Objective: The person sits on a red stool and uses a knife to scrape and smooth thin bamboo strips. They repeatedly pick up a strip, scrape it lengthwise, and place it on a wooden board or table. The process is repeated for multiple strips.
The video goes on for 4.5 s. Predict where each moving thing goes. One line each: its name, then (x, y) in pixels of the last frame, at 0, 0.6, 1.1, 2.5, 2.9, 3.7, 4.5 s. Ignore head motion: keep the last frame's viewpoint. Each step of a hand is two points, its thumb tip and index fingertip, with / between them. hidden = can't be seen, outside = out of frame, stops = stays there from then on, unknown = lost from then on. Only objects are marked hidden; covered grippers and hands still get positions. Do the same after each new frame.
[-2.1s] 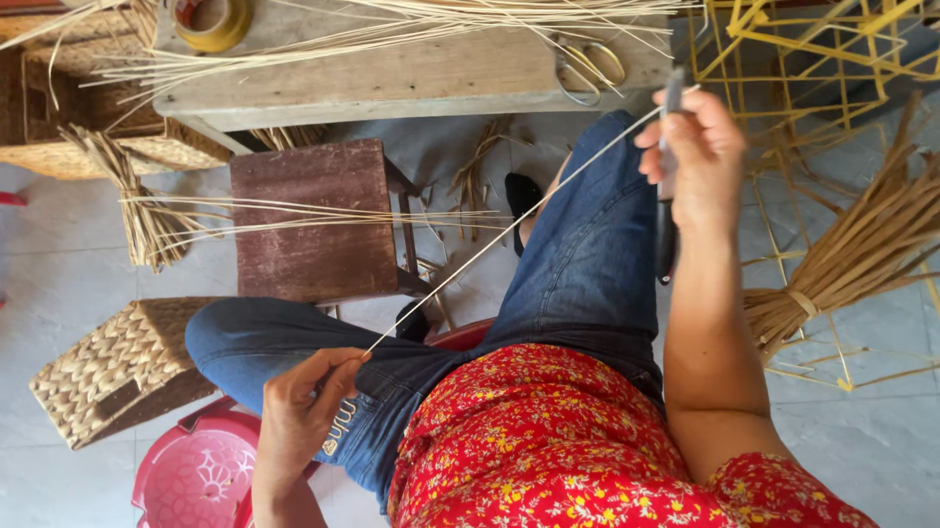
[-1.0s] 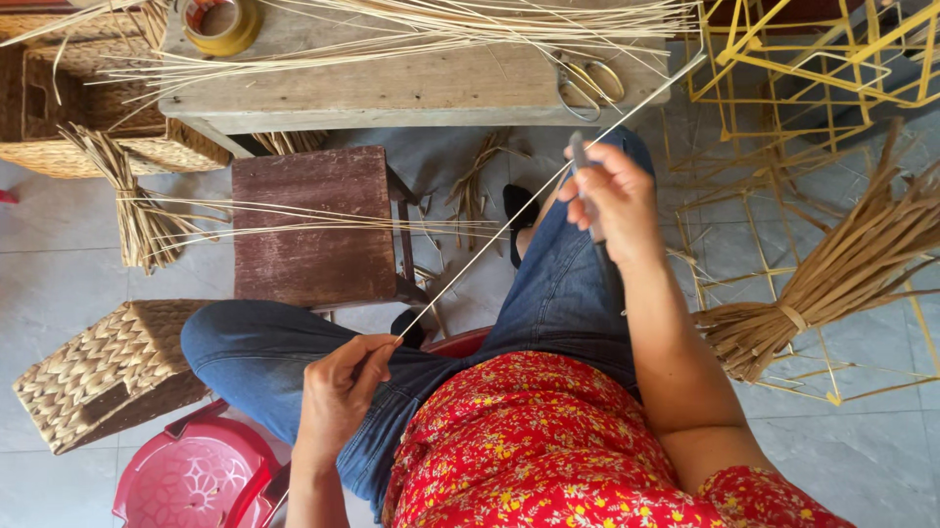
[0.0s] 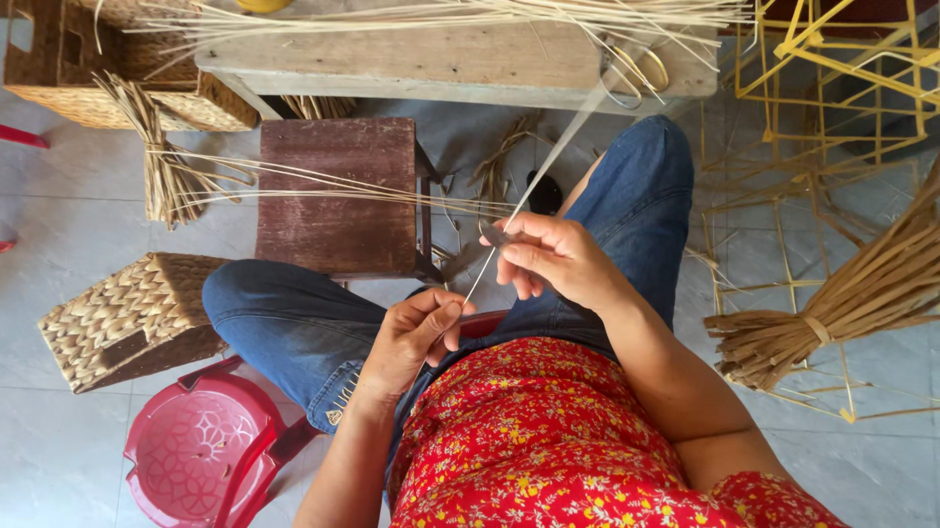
knife with black handle: (517, 252) (596, 236) (707, 194) (655, 218) (730, 215) (608, 227) (590, 212)
thin bamboo strip: (511, 220) (550, 200) (550, 223) (529, 225) (451, 226) (528, 214) (442, 243)
left hand: (455, 304)/(469, 311) (443, 306)/(451, 298) (395, 336)/(404, 329) (405, 315)/(408, 299) (382, 306)/(387, 294) (413, 310)/(419, 295) (400, 297)/(405, 280)
right hand: (505, 250)/(484, 241) (581, 187)/(565, 176) (723, 131)/(718, 117) (655, 164)/(649, 147) (747, 148)/(750, 123) (597, 182)/(588, 165) (594, 213)/(585, 176)

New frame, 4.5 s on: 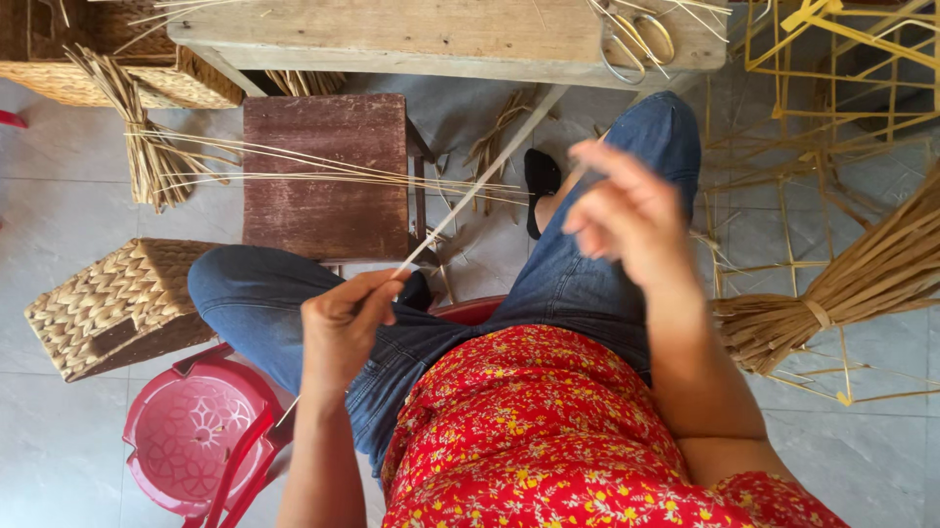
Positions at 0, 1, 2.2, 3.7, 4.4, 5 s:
knife with black handle: (590, 198) (722, 200) (567, 201) (521, 217) (517, 208) (472, 252)
thin bamboo strip: (438, 230) (450, 242) (446, 234) (463, 240) (471, 233) (489, 215)
left hand: (395, 286)/(400, 268) (369, 308)/(374, 292) (426, 262)/(433, 249) (434, 272)/(442, 262) (430, 285)/(437, 273) (445, 266)/(453, 256)
right hand: (595, 199)/(586, 161) (748, 135)/(751, 117) (572, 220)/(563, 161) (525, 238)/(509, 194) (514, 214)/(502, 197) (473, 259)/(458, 238)

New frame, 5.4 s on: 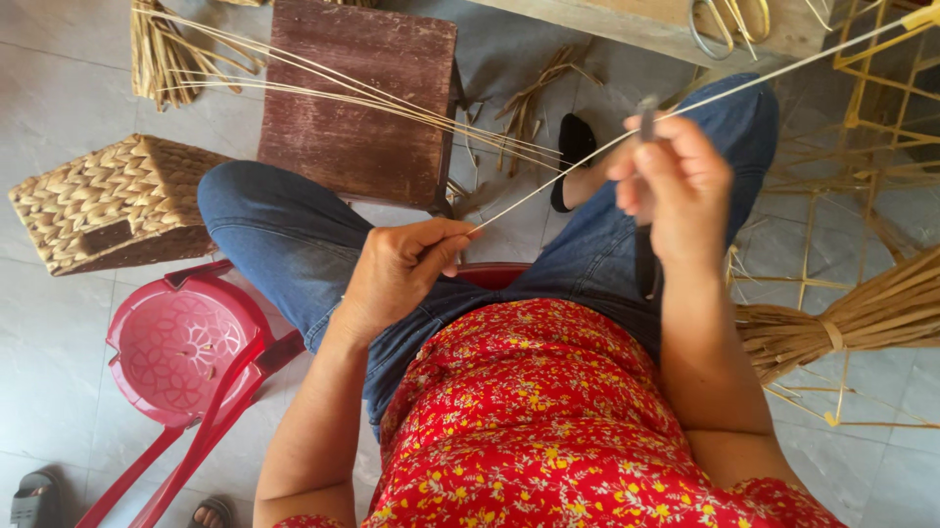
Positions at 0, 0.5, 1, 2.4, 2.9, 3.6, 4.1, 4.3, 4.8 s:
knife with black handle: (646, 202) (628, 195) (474, 164) (615, 68) (628, 58) (610, 84) (602, 135) (600, 161) (627, 158)
thin bamboo strip: (587, 158) (510, 101) (367, 79) hidden hidden hidden hidden hidden hidden
thin bamboo strip: hidden hidden hidden hidden hidden outside (516, 129) (548, 134) (548, 141)
left hand: (462, 238)/(471, 229) (212, 91)/(214, 82) (383, 107)/(386, 58) outside outside outside (485, 152)/(495, 150) (462, 195)/(478, 195) (459, 204)/(469, 200)
right hand: (642, 145)/(634, 124) (642, 131)/(638, 103) (483, 97)/(482, 84) (610, 10)/(592, 8) (621, 2)/(601, 3) (599, 17)/(580, 13) (597, 90)/(576, 48) (590, 113)/(573, 88) (626, 100)/(611, 87)

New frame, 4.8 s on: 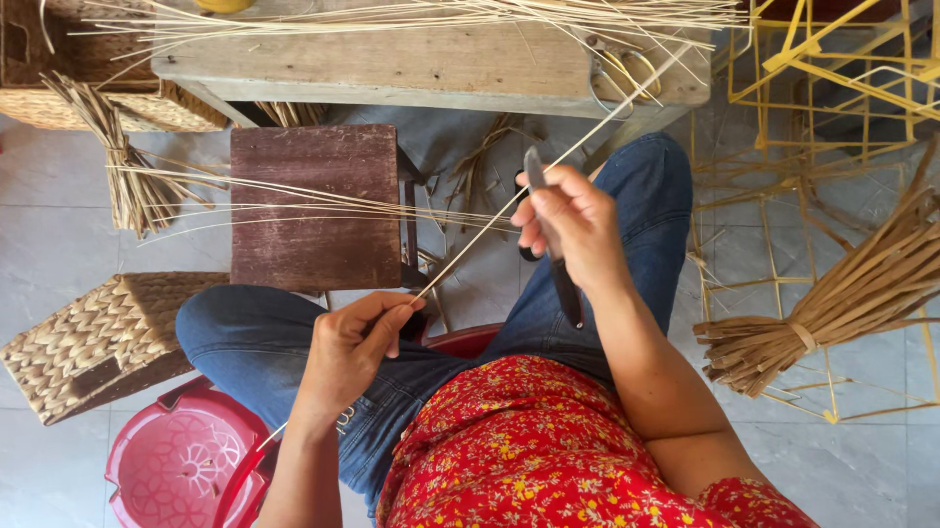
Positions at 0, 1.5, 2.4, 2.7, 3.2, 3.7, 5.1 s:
knife with black handle: (552, 239) (639, 217) (477, 268) (556, 246) (621, 227) (523, 235) (480, 244)
thin bamboo strip: (477, 238) (488, 254) (474, 243) (485, 237) (449, 254) (478, 235) (465, 238)
left hand: (408, 309)/(417, 302) (371, 344)/(381, 338) (438, 282)/(448, 277) (417, 305)/(428, 300) (393, 314)/(406, 307) (432, 285)/(446, 279) (439, 276)/(449, 267)
right hand: (538, 191)/(524, 181) (646, 154)/(640, 135) (471, 269)/(455, 250) (536, 202)/(523, 193) (611, 180)/(604, 134) (510, 231)/(494, 211) (478, 251)/(465, 230)

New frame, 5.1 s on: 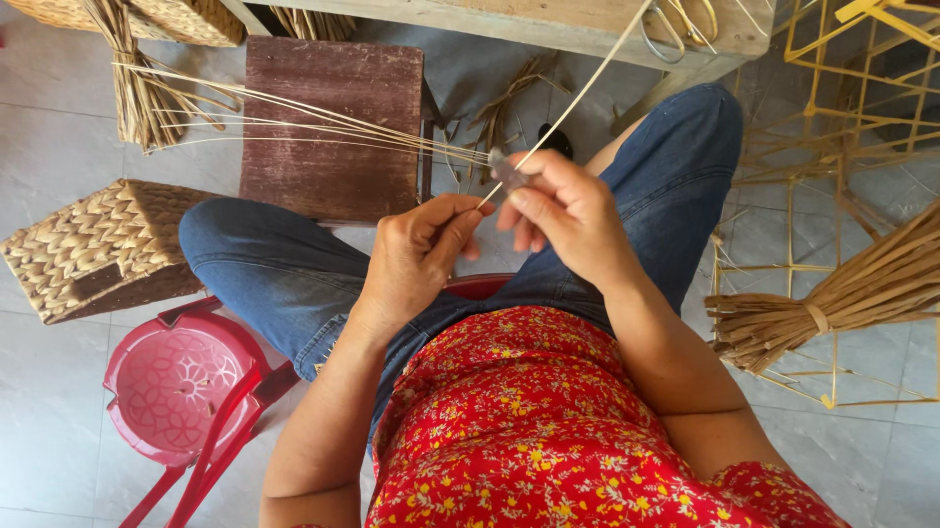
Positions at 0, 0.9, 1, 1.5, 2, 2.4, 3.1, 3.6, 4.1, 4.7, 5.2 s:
knife with black handle: (521, 188) (599, 196) (560, 175) (591, 192) (549, 198) (511, 196) (496, 216) (594, 198) (575, 211) (579, 196) (594, 197)
thin bamboo strip: (507, 179) (538, 162) (524, 168) (528, 164) (526, 163) (510, 166) (517, 165) (547, 154) (536, 157) (541, 156) (556, 143)
left hand: (475, 217)/(485, 209) (461, 227)/(475, 216) (460, 225)/(475, 216) (459, 233)/(476, 223) (478, 216)/(485, 202) (472, 216)/(469, 215) (470, 221)/(465, 221) (458, 239)/(457, 243) (473, 224)/(466, 213) (459, 259)/(466, 262) (456, 258)/(427, 218)
right hand: (518, 195)/(507, 171) (579, 150)/(565, 132) (550, 178)/(536, 155) (573, 142)/(561, 122) (535, 184)/(523, 152) (508, 202)/(496, 174) (497, 222)/(479, 189) (574, 149)/(561, 127) (557, 169)/(544, 134) (560, 156)/(548, 143) (575, 148)/(563, 128)

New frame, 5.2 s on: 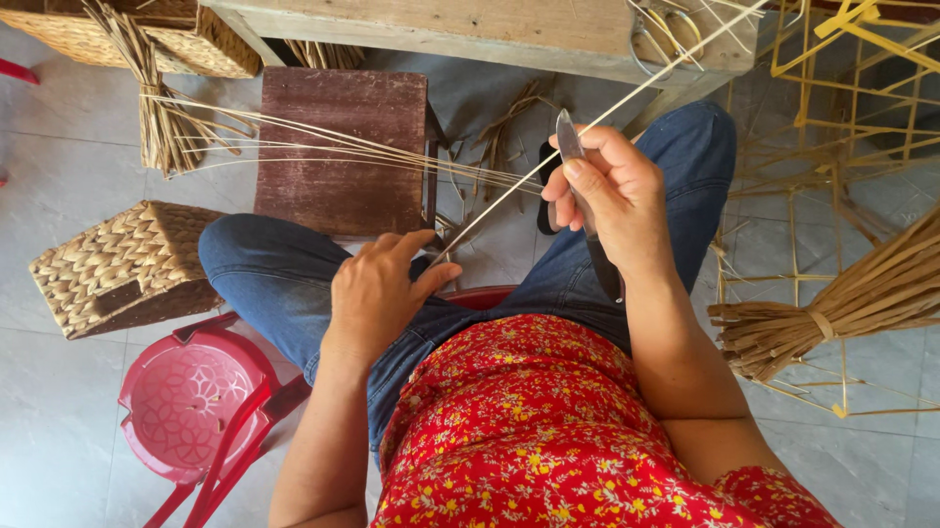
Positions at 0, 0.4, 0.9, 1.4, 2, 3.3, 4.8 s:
knife with black handle: (589, 208) (529, 206) (613, 202) (573, 216) (593, 218) (621, 205) (666, 206)
thin bamboo strip: (551, 158) (523, 168) (566, 151) (528, 176) (498, 211) (443, 245) (423, 219)
left hand: (457, 270)/(429, 232) (475, 252)/(490, 231) (388, 288)/(404, 275) (456, 247)/(470, 245) (453, 248)/(465, 244) (422, 260)/(433, 259) (399, 243)/(411, 240)
right hand: (569, 162)/(557, 143) (519, 202)/(506, 182) (599, 145)/(587, 130) (554, 175)/(540, 156) (579, 169)/(566, 153) (614, 152)/(604, 135) (674, 148)/(675, 108)

